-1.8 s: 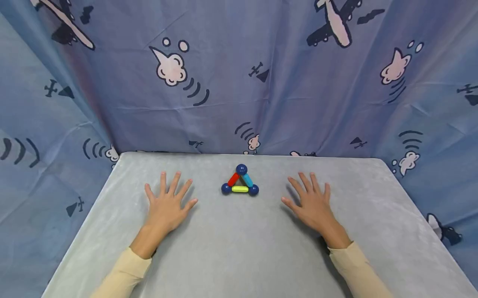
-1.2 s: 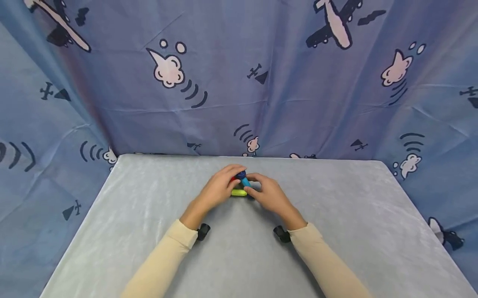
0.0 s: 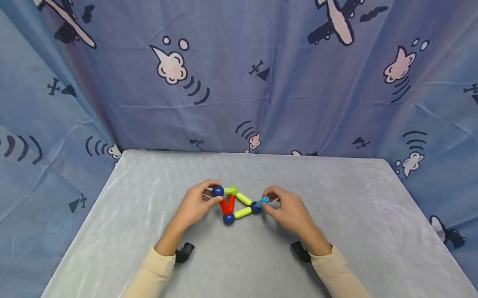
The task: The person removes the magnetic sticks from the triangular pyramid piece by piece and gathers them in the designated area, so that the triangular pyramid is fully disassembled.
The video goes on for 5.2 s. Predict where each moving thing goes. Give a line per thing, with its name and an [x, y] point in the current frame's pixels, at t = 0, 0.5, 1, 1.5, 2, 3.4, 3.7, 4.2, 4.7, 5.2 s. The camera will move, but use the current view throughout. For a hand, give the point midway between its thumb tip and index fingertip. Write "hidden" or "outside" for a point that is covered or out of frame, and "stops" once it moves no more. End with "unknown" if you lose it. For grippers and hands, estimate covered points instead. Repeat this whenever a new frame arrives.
dark blue magnetic ball: [218, 191] [206, 202] [208, 202] stops
yellow-green magnetic stick: [228, 190] [219, 196] [221, 197] [220, 198] [221, 197] [223, 197] [223, 197] [225, 197] stops
light blue magnetic stick: [262, 201] [270, 204] [273, 205] [277, 206] [277, 206] [277, 206] [277, 206] [270, 204] [275, 205] [276, 206]
left hand: [231, 192] [215, 202] [217, 202] stops
right hand: [270, 201] [280, 205] [258, 199] [225, 197] [226, 198] [227, 209] [234, 205] [264, 204] [270, 205] [271, 206]

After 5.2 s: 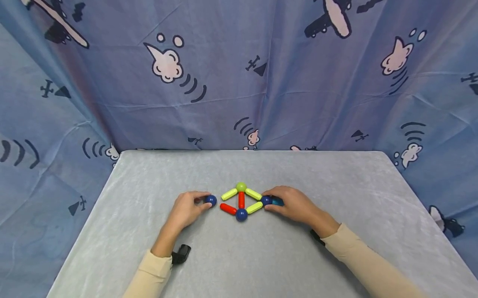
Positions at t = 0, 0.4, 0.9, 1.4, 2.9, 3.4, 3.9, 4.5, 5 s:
dark blue magnetic ball: [211, 200] [211, 200] [211, 200] [212, 186] [213, 166] stops
left hand: [221, 199] [220, 199] [220, 199] [221, 186] [221, 165] [220, 164] [226, 175] [239, 195] [240, 195]

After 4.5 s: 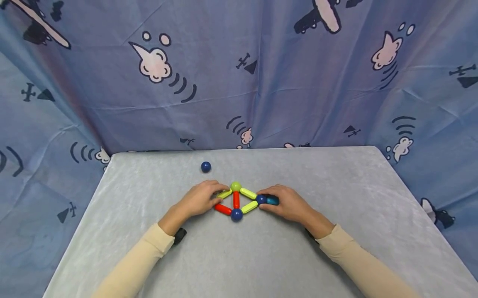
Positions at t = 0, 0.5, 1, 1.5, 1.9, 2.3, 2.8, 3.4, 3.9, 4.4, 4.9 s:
yellow-green magnetic stick: [225, 195] [224, 195] [223, 196] [223, 197] [222, 197] [223, 197] [209, 187] [194, 178] stops
left hand: [234, 195] [234, 195] [234, 196] [230, 196] [229, 196] [229, 196] [216, 187] [201, 178] [200, 178] [219, 190] [235, 211]

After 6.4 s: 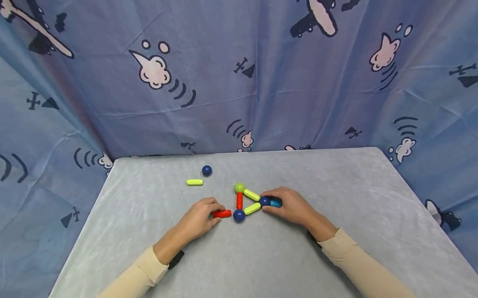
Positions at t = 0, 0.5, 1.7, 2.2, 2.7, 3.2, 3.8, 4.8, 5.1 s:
red magnetic stick: [223, 214] [222, 214] [221, 213] [207, 202] [196, 193] [194, 192] [194, 188] stops
left hand: [232, 215] [229, 216] [228, 214] [214, 203] [202, 194] [199, 192] [198, 189] stops

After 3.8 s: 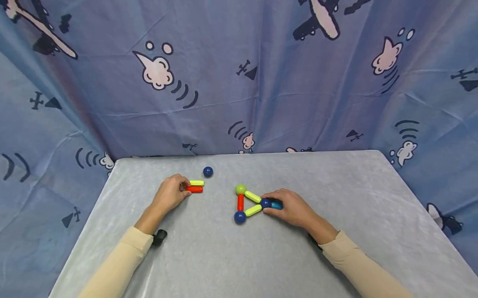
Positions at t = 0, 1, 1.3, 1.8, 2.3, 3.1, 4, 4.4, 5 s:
magnetic stick and ball structure: [249, 204] [249, 204] [249, 204] [249, 203] [248, 205] [241, 216] [239, 221] [240, 219] [249, 210]
lime green magnetic ball: [240, 190] [240, 190] [240, 190] [240, 190] [239, 191] [226, 206] [223, 208] [224, 208] [212, 209]
light blue magnetic stick: [276, 205] [277, 205] [277, 205] [277, 205] [275, 205] [266, 206] [265, 206] [264, 206] [277, 204]
left hand: [199, 190] [199, 189] [199, 189] [199, 189] [200, 194] [220, 210] [234, 208] [235, 208] [224, 209]
right hand: [271, 205] [270, 205] [270, 205] [270, 205] [269, 205] [259, 209] [241, 210] [257, 211] [272, 205]

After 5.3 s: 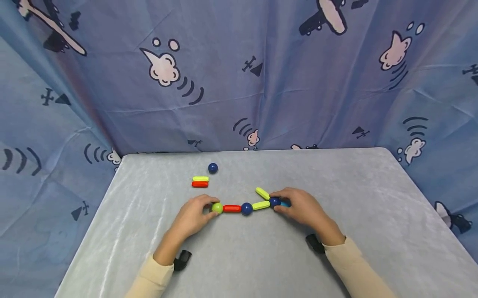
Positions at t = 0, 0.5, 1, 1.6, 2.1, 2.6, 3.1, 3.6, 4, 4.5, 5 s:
light blue magnetic stick: [285, 204] [287, 206] [289, 208] [290, 207] [290, 207] hidden hidden hidden [304, 205] stops
right hand: [280, 202] [261, 205] [235, 208] [235, 208] [243, 208] [252, 209] [257, 208] [260, 207] stops

